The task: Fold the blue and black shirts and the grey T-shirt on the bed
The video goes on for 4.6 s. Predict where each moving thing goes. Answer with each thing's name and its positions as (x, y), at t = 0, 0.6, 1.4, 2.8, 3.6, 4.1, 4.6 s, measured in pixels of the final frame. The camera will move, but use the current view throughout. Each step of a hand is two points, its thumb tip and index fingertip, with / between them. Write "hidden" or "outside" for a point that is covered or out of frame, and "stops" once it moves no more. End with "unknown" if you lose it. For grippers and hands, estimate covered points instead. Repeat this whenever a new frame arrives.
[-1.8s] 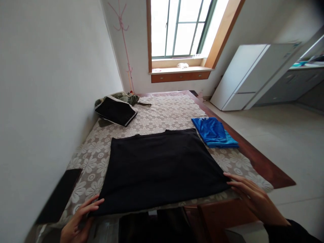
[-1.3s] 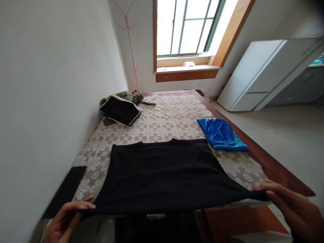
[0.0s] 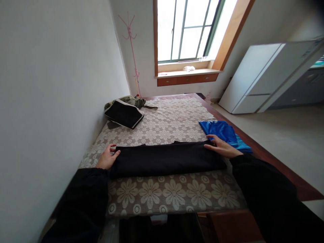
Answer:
left hand: (119, 150)/(117, 145) (147, 154)/(149, 146) (142, 159)/(141, 147) (119, 170)/(111, 168) (122, 169)/(112, 166) (121, 168)/(112, 167) (122, 165)/(116, 167)
right hand: (204, 145)/(205, 139) (166, 155)/(161, 147) (167, 155)/(168, 143) (130, 193)/(129, 171) (142, 187)/(145, 166) (197, 172)/(201, 157) (195, 173)/(200, 157)

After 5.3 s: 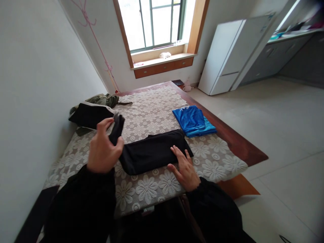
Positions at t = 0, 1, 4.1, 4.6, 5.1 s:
plain black shirt: (149, 152) (158, 151) hidden (173, 122) (158, 124)
left hand: (122, 137)/(113, 119) (149, 156)/(152, 148) (139, 147)/(138, 141) (139, 147)/(139, 144) (139, 147)/(139, 144)
right hand: (169, 164)/(173, 146) (178, 155)/(179, 147) unknown

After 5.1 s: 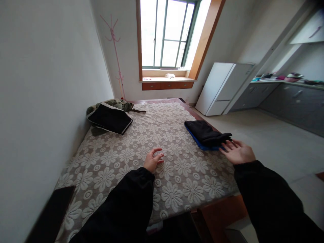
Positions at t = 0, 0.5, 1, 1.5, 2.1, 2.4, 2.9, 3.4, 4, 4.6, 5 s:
left hand: (164, 153)/(162, 150) (165, 153)/(163, 152) (165, 153)/(164, 153) (166, 155)/(165, 155) stops
right hand: (230, 142)/(231, 140) (194, 133)/(194, 128) (199, 138)/(197, 129) (209, 138)/(203, 132) (219, 141)/(207, 133) (218, 144)/(207, 135) (226, 141)/(214, 132) (212, 150)/(203, 138) (213, 135)/(209, 132) (210, 143)/(202, 138) (213, 144)/(202, 139)

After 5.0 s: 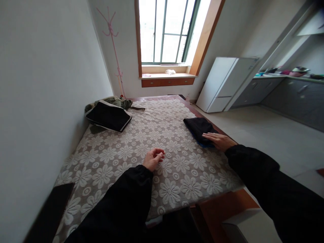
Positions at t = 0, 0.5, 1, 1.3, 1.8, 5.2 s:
left hand: (165, 153)/(164, 153) (165, 153)/(164, 153) (165, 153)/(164, 153) (165, 153)/(164, 153) (166, 153)/(164, 153) (61, 153)/(110, 158)
right hand: (212, 141)/(202, 136) (212, 142)/(202, 136) (196, 130)/(194, 127) (183, 126)/(182, 121) (183, 127)/(182, 121) (155, 147)/(153, 140)

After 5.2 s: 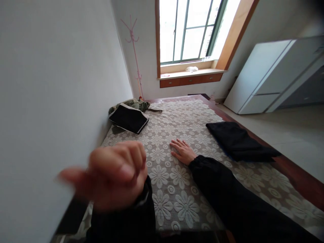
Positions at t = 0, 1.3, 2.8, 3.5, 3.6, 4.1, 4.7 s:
black T-shirt with red logo: (129, 119) (144, 121) (159, 153) (162, 148) (165, 147) (221, 209) (205, 184)
left hand: (79, 165)/(121, 172) (150, 137)/(151, 132) (167, 149)/(168, 148) (179, 162)/(186, 158) (184, 168)/(192, 157) (177, 163)/(189, 149) (178, 169)/(178, 162)
right hand: (171, 153)/(169, 144) (172, 149)/(170, 143) (174, 152)/(170, 146) (185, 150)/(179, 148) (181, 151)/(179, 144) (221, 163)/(216, 168) (232, 155)/(219, 144)

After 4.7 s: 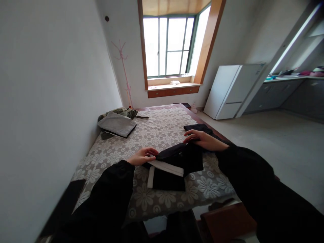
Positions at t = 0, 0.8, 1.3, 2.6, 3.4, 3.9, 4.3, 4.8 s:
black T-shirt with red logo: (173, 164) (170, 166) (167, 199) (156, 175) (156, 175) (157, 177) (156, 176) (156, 174)
left hand: (157, 159)/(158, 155) (150, 146)/(148, 147) unknown
right hand: (192, 144)/(185, 137) (203, 143)/(200, 143) (211, 120)/(208, 123) (200, 148)/(200, 146) (202, 157)/(198, 148) (178, 140)/(179, 140) (177, 141)/(178, 139) (179, 136)/(181, 135)

